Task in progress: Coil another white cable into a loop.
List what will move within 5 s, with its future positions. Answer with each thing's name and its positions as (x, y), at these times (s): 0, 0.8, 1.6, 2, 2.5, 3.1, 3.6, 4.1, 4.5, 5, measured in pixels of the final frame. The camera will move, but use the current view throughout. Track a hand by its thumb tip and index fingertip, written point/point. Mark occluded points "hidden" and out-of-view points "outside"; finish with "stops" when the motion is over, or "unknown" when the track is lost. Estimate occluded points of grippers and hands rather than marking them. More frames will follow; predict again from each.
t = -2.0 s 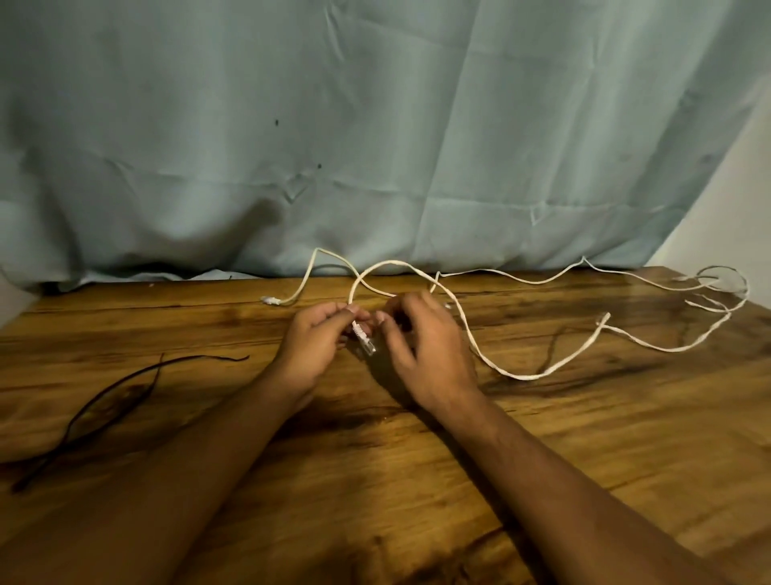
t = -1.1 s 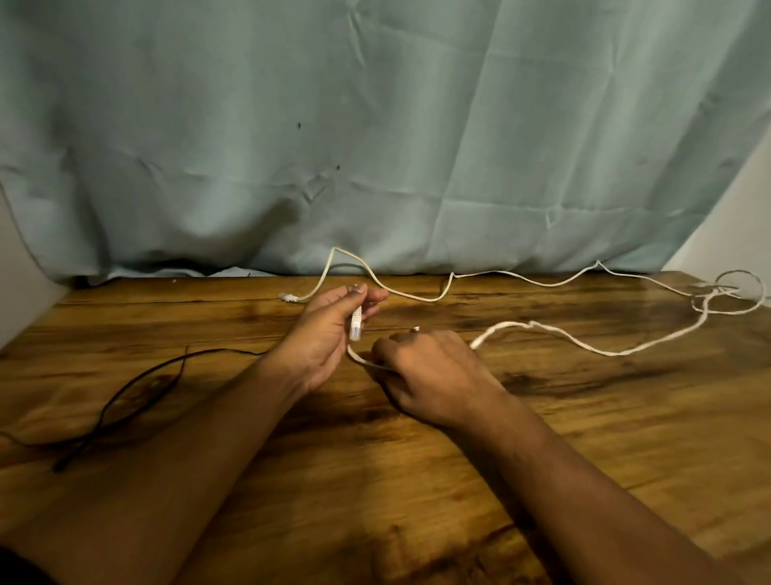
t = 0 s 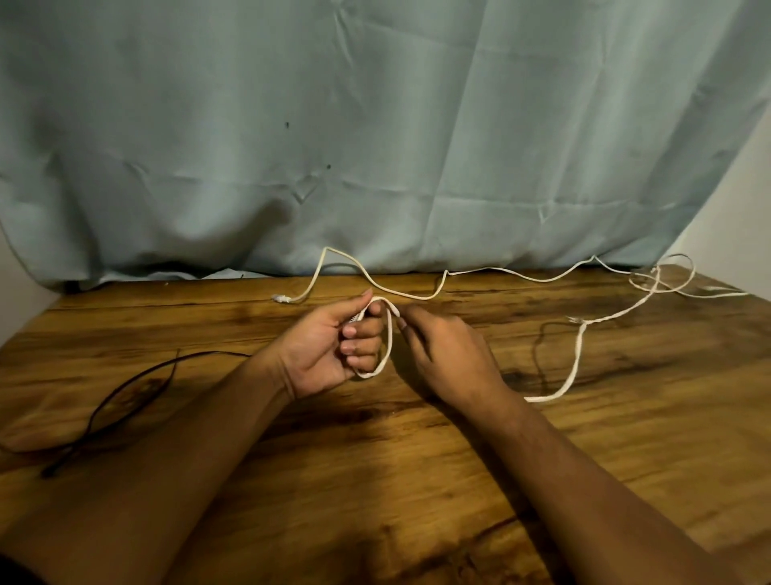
white twisted network cable: (554, 397) (530, 377) (493, 354) (509, 379) (393, 335) (339, 322) (339, 333) (376, 320) (399, 325) (353, 313)
left hand: (377, 294)/(379, 313) (363, 289)/(372, 295) (361, 294)/(369, 308) (376, 310)/(389, 330) (385, 296)/(392, 315) (325, 261)/(335, 270) (349, 288)/(360, 303) (383, 308)/(388, 328) (388, 293)/(394, 311) (331, 255)/(340, 263)
right hand: (400, 321)/(392, 313) (410, 341)/(410, 337) (349, 360)/(356, 351) (397, 310)/(389, 296) (409, 302)/(399, 299) (365, 366)/(371, 360) (360, 357)/(360, 349) (411, 300)/(402, 291) (409, 302)/(399, 298) (383, 356)/(364, 305)

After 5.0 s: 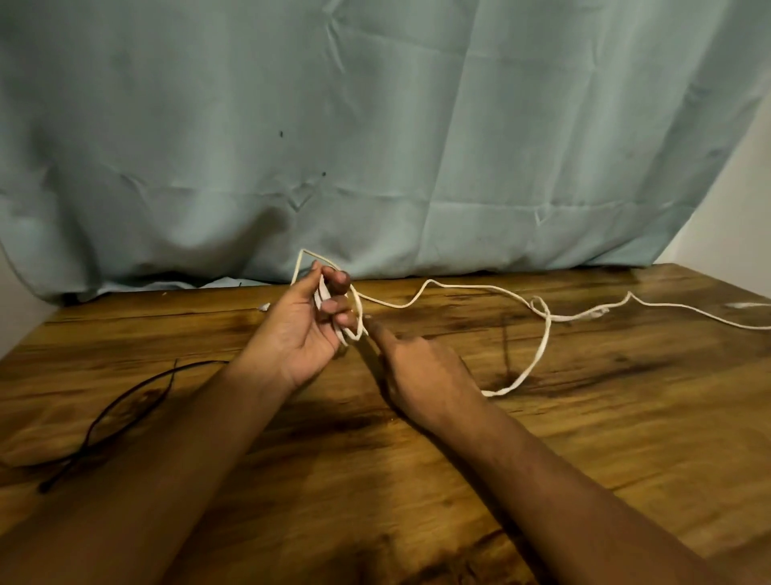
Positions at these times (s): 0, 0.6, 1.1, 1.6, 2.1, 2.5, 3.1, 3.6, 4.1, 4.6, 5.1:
white twisted network cable: (349, 320) (348, 334) (377, 326) (395, 337) (352, 317) (342, 327) (356, 309) (378, 307) (392, 319) (375, 317) (382, 318)
left hand: (326, 263)/(335, 271) (358, 294)/(365, 317) (384, 306)/(396, 332) (387, 301)/(397, 322) (335, 265)/(344, 276) (339, 278)/(351, 292) (377, 302)/(372, 327) (392, 299)/(390, 331) (383, 278)/(381, 308) (357, 270)/(361, 298) (362, 272)/(381, 287)
right hand: (380, 362)/(360, 311) (367, 355)/(363, 340) (409, 308)/(396, 270) (412, 310)/(400, 275) (373, 354)/(384, 350) (363, 363)/(374, 356) (390, 317)/(393, 300) (430, 299)/(424, 265) (466, 305)/(483, 292) (429, 303)/(475, 264) (413, 354)/(417, 332)

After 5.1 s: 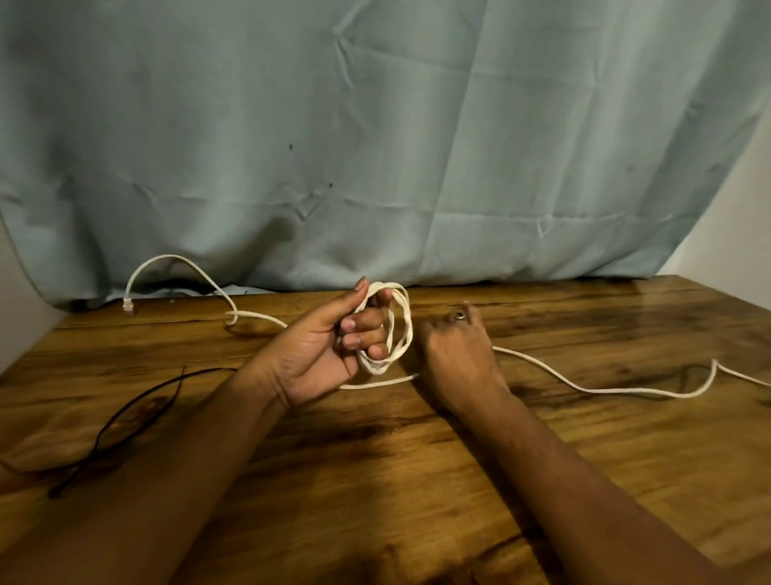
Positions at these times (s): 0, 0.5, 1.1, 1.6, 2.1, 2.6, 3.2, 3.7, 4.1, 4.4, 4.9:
white twisted network cable: (388, 328) (338, 322) (354, 328) (381, 345) (357, 321) (365, 344) (370, 371) (375, 370) (382, 369) (379, 365) (385, 366)
white smooth network cable: (404, 380) (404, 380) (404, 380) (404, 380) (386, 390) (417, 319) stops
left hand: (369, 282)/(387, 298) (341, 276)/(350, 282) (368, 313)/(376, 322) (389, 317)/(402, 337) (344, 285)/(359, 305) (362, 306)/(375, 328) (381, 318)/(378, 353) (388, 326)/(382, 334) (376, 341)/(371, 331) (374, 342)/(369, 336) (377, 348)/(382, 324)
right hand: (417, 363)/(422, 341) (385, 383)/(375, 362) (371, 360)/(363, 344) (399, 322)/(406, 312) (378, 397)/(391, 389) (417, 310)/(416, 285) (377, 350)/(380, 331) (385, 346)/(396, 338) (393, 344)/(408, 352) (389, 354)/(395, 319) (397, 351)/(406, 345)

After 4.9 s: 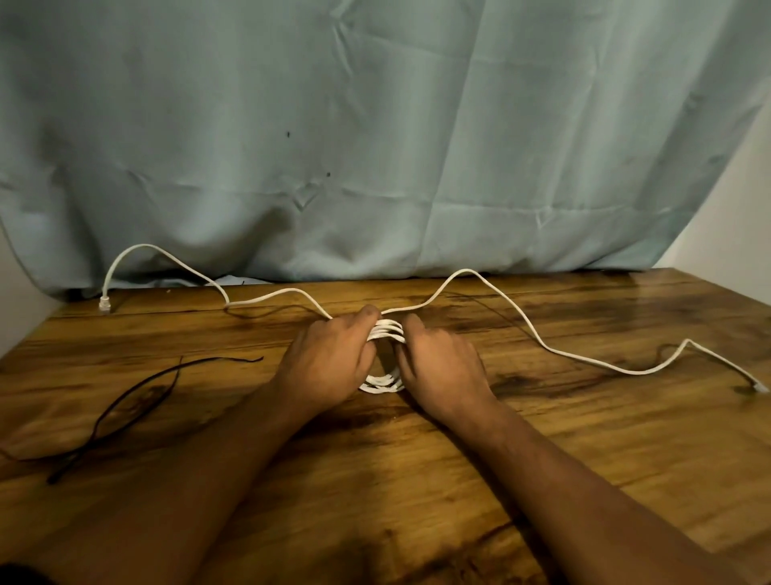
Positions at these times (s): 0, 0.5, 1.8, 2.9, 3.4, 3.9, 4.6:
left hand: (375, 337)/(381, 313) (370, 339)/(368, 335) (375, 338)/(375, 349) (364, 338)/(355, 336) (367, 331)/(355, 334) (369, 332)/(363, 335) (404, 332)/(391, 367)

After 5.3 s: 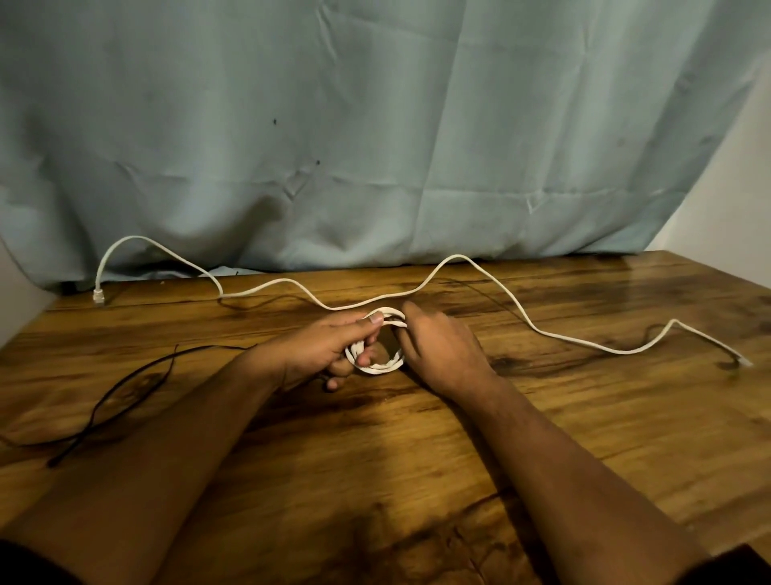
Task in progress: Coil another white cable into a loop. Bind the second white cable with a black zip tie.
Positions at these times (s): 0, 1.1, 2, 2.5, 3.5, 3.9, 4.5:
white twisted network cable: (377, 340) (365, 338) (238, 313) (78, 300) (90, 305) (97, 306) (156, 317)
black zip tie: (128, 376) (128, 376) (128, 376) (128, 376) (182, 388) (201, 379) (226, 378)
black zip tie: (116, 417) (116, 417) (116, 417) (116, 417) (164, 357) (142, 371) (142, 371)
left hand: (384, 314)/(376, 339) (367, 297)/(357, 325) (218, 276)/(216, 311) (26, 269)/(40, 309) (42, 274)/(58, 312) (52, 273)/(68, 313) (125, 287)/(135, 320)
right hand: (395, 325)/(402, 324) (384, 314)/(394, 333) (320, 359)/(328, 350) (94, 431)/(99, 413) (139, 401)/(175, 371) (201, 376)/(212, 382) (237, 379)/(220, 371)

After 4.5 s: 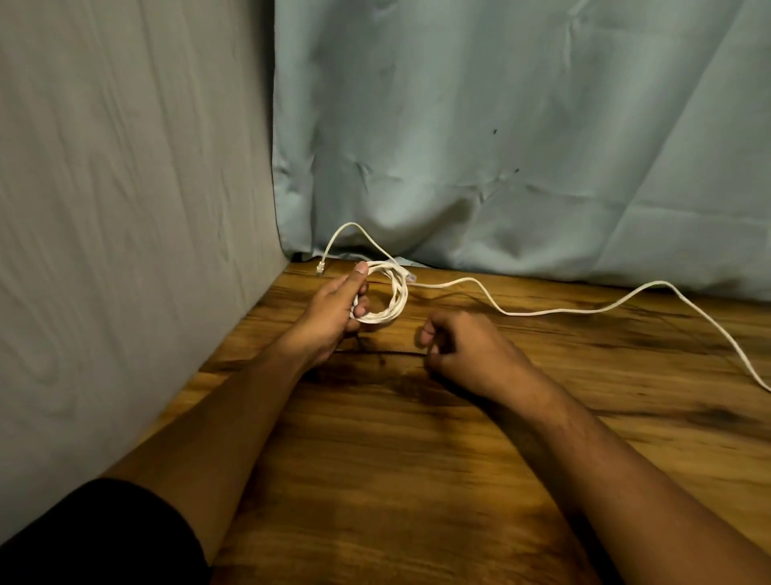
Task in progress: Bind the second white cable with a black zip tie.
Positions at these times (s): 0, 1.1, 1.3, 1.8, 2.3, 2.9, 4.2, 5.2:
white twisted network cable: (381, 292) (477, 284) (485, 291) (512, 304) (498, 300) (461, 276) (521, 321) (513, 321)
black zip tie: (424, 355) (588, 335) (585, 328) (582, 319) (589, 323) (601, 326) (618, 311) (653, 311)
left hand: (365, 264)/(366, 291) (472, 261)/(477, 281) (481, 270)/(483, 285) (512, 282)/(501, 308) (492, 276)/(495, 298) (456, 256)/(454, 273) (505, 287)/(505, 308) (501, 286)/(504, 309)
right hand: (436, 358)/(425, 347) (560, 351)/(558, 352) (557, 346)/(554, 348) (540, 341)/(536, 334) (546, 346)/(541, 338) (568, 347)/(567, 342) (536, 338)/(542, 321) (543, 348)/(539, 340)

